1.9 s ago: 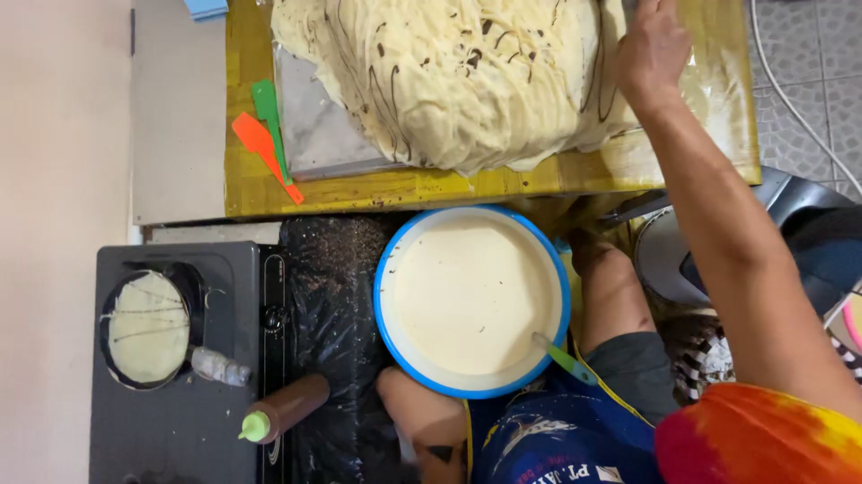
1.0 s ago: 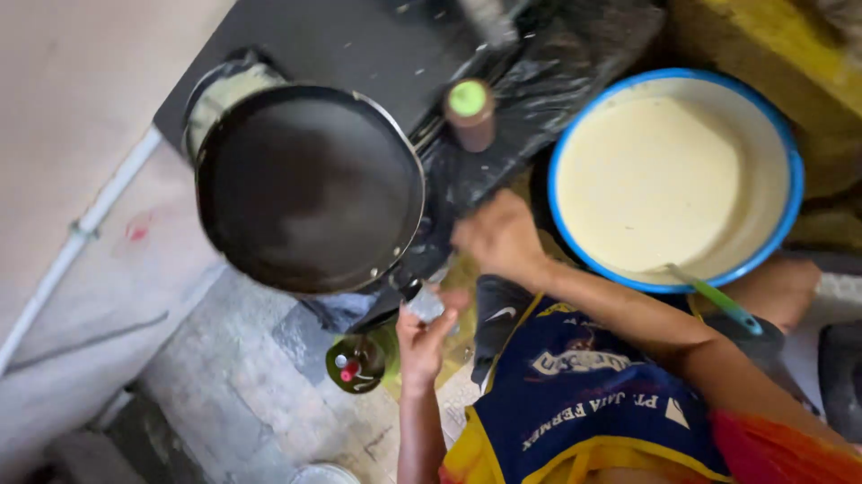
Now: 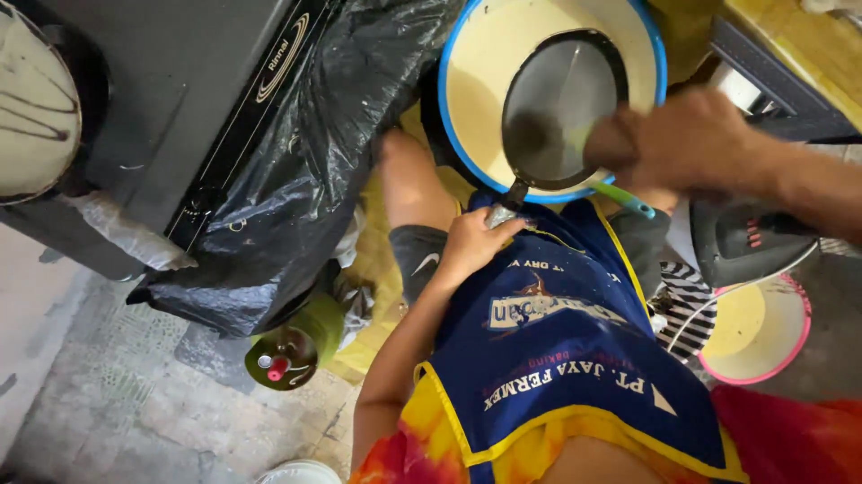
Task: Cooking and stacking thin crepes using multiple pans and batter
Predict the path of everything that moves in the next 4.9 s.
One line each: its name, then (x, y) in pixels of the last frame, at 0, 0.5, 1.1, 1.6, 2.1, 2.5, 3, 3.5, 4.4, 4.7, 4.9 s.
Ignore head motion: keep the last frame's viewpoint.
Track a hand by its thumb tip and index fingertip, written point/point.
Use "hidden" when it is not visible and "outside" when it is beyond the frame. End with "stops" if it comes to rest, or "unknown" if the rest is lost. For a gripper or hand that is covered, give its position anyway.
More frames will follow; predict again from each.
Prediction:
black crepe pan with wrapped handle: (564, 110) (462, 66) (314, 82) (523, 85) (526, 55) (526, 32) (504, 40) (583, 44) (611, 71) (624, 70) (632, 64)
chocolate sauce squeeze bottle with green cap: (622, 142) (617, 77) (453, 60) (325, 46) stops
ladle with green handle: (613, 194) (613, 194) (622, 165) (631, 137) (642, 119) (622, 64) (622, 34) (615, 82) (675, 66) (670, 51) (662, 47)
left hand: (523, 221)/(498, 232) (462, 211)/(451, 225) (411, 248)/(386, 244) (468, 192)/(441, 210) (462, 153)/(427, 170) (469, 124)/(461, 156) (490, 176)/(492, 194) (513, 136)/(504, 165) (545, 211)/(533, 220) stops
right hand: (618, 184)/(636, 134) (581, 82)/(637, 16) (429, 140)/(440, 95) (660, 151)/(660, 157) (714, 159)/(728, 126) (685, 122)/(689, 86) (714, 111)/(702, 68) (682, 154)/(685, 115) (753, 145)/(745, 111) (765, 128)/(746, 92) (757, 134)/(736, 99)

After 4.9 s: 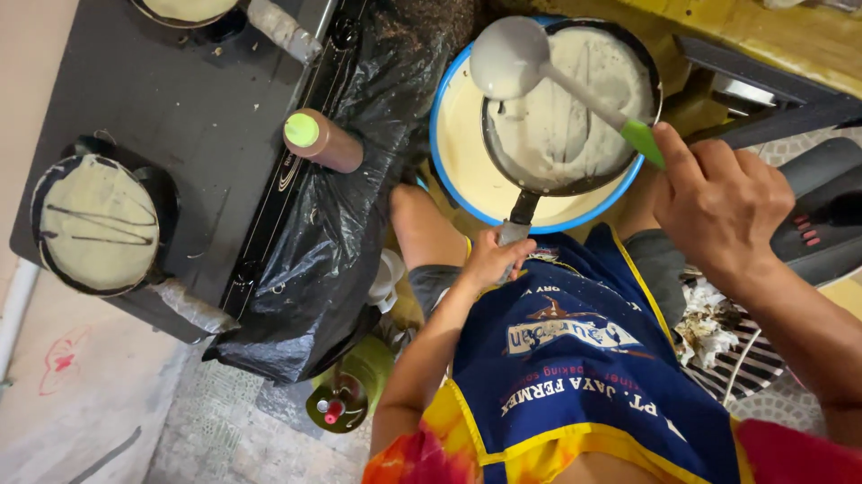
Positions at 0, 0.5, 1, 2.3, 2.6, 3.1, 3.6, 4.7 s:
black crepe pan with wrapped handle: (571, 108) (492, 111) (526, 132) outside outside outside stops
black crepe pan with wrapped handle: (189, 8) (189, 8) hidden outside outside outside outside outside
ladle with green handle: (582, 94) (636, 125) (585, 201) (606, 214) stops
thin crepe with chocolate lines: (189, 7) (189, 7) hidden outside outside outside outside outside
left hand: (534, 242)/(520, 252) (461, 220)/(433, 232) (464, 212)/(447, 219) (273, 25)/(293, 40) (263, 20)/(289, 30) (294, 90)/(341, 55) (496, 107)/(506, 90) outside
right hand: (689, 154)/(657, 128) (691, 172)/(701, 145) (608, 222)/(602, 208) outside (743, 144)/(684, 108) (749, 105)/(825, 61) (807, 61)/outside outside

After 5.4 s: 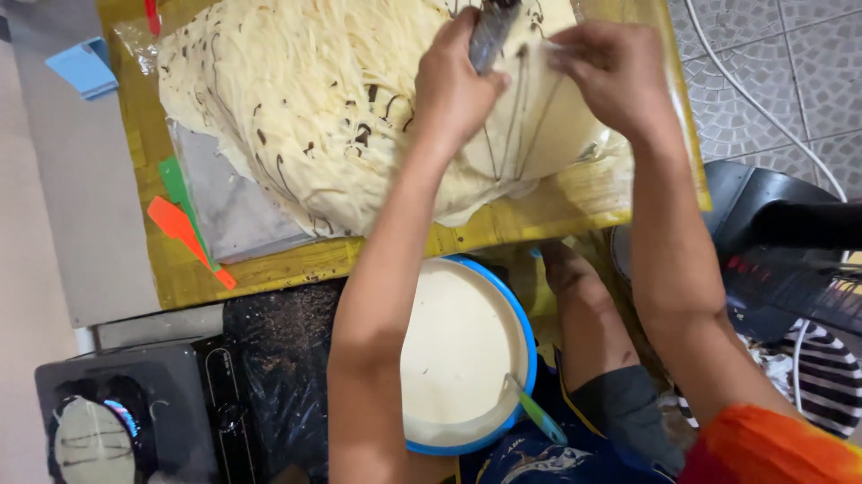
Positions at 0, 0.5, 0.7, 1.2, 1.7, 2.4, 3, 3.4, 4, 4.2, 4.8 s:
black crepe pan with wrapped handle: (496, 16) (435, 52) (133, 273) outside outside (402, 431) outside (373, 449) (379, 418) (360, 431) (354, 414)
ladle with green handle: (531, 406) (531, 406) (531, 406) (531, 406) (531, 406) (531, 406) (531, 406) (527, 408) (488, 437) (449, 463) outside
left hand: (502, 77)/(488, 25) (496, 145)/(467, 132) (340, 384)/(355, 338) outside outside outside outside outside outside outside outside
right hand: (545, 58)/(548, 44) (560, 173)/(582, 132) (539, 263)/(545, 230) outside/(263, 480) outside/(354, 474) outside/(475, 455) outside (564, 371)/(559, 367) (595, 404)/(552, 356) (549, 437)/(531, 386) (459, 473)/(423, 465)

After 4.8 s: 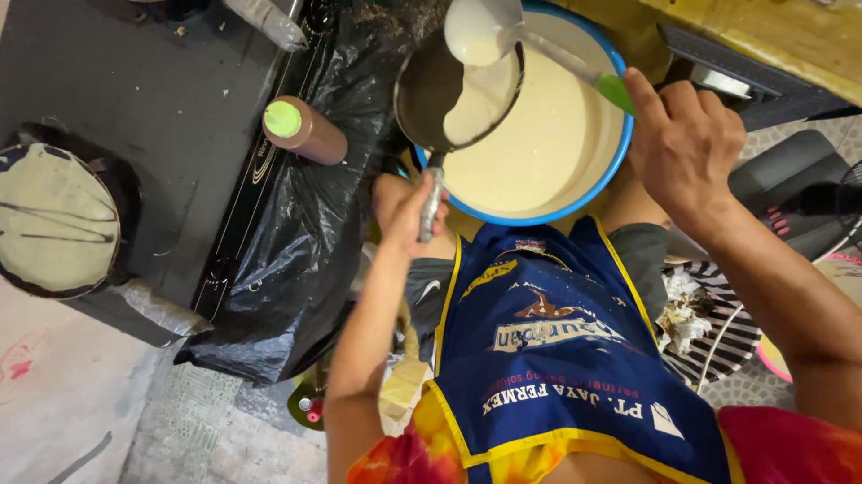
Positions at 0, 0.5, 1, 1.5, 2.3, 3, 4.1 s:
black crepe pan with wrapped handle: (458, 86) (486, 67) (527, 126) (546, 98) (537, 89) (536, 117) (397, 64)
black crepe pan with wrapped handle: (51, 219) (51, 219) (51, 219) (51, 219) (51, 219) (51, 219) (47, 247)
ladle with green handle: (555, 56) (531, 116) (567, 117) (646, 76) (629, 116) (590, 169) (612, 202)
thin crepe with chocolate lines: (51, 219) (51, 219) (51, 219) (51, 219) (51, 219) (51, 219) (48, 247)
left hand: (426, 175)/(443, 196) (485, 183)/(491, 197) (495, 193)/(477, 205) (491, 217)/(482, 224) (493, 210)/(485, 219) (433, 206)/(430, 195) (429, 210)/(418, 202)
right hand: (657, 94)/(626, 72) (657, 149)/(616, 134) (633, 174)/(630, 136) (710, 153)/(712, 116) (691, 177)/(702, 140) (624, 190)/(640, 191) (103, 316)/(130, 310)

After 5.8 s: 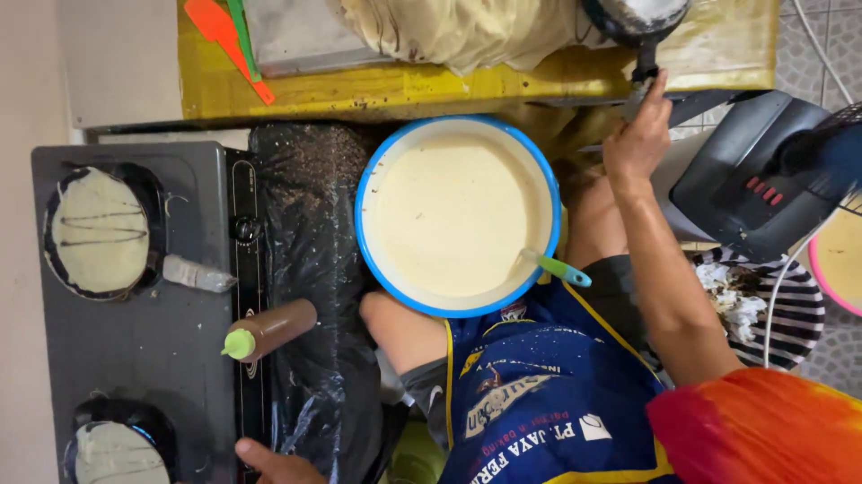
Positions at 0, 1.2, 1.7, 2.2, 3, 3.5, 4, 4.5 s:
black crepe pan with wrapped handle: (638, 13) outside (329, 320) (444, 271) outside (332, 312) (395, 269) (379, 263)
chocolate sauce squeeze bottle with green cap: (272, 329) (272, 329) (454, 290) (511, 264) (264, 318) (257, 330) stops
ladle with green handle: (552, 266) (552, 266) (552, 266) (552, 266) (552, 266) (533, 258) (532, 219) (455, 261)
left hand: (240, 434)/(201, 459) outside (413, 392)/(421, 397) (476, 347)/(479, 363) outside (421, 397)/(421, 407) (410, 345)/(403, 358) (393, 322)/(404, 340)
right hand: (624, 123)/(668, 72) (270, 366)/(248, 288) (419, 337)/(426, 261) (504, 303)/(520, 249) (268, 353)/(258, 289) (557, 237)/(571, 227) (616, 203)/(614, 200) (546, 250)/(533, 220)

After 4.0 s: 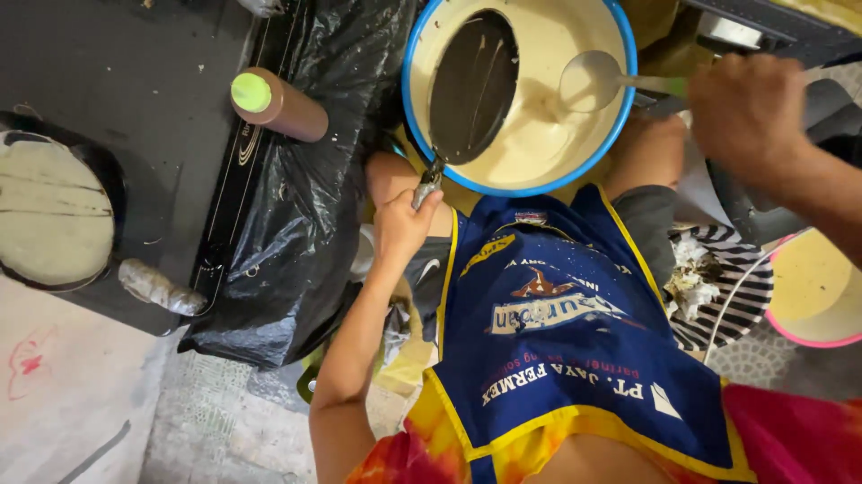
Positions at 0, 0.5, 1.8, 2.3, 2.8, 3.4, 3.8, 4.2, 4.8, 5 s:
black crepe pan with wrapped handle: (473, 87) (470, 64) (519, 97) (530, 72) (476, 83) (505, 92) (512, 79) (501, 61) outside outside
ladle with green handle: (640, 83) (559, 88) (561, 70) (588, 74) (613, 70) (571, 160) (572, 172) stops
left hand: (437, 194)/(418, 211) (438, 155)/(437, 184) (490, 170)/(479, 189) (493, 194)/(481, 206) (438, 190)/(414, 199) (432, 193)/(421, 188) (437, 181)/(430, 190) (438, 180)/(431, 179) (393, 111)/(401, 145) (274, 4)/(304, 29)
right hand: (720, 102)/(715, 101) (640, 121)/(641, 85) (634, 128)/(638, 92) (665, 140)/(667, 99) (665, 128)/(674, 98) (596, 175)/(603, 173) (579, 194)/(588, 160) (372, 78)/(376, 69) outside outside

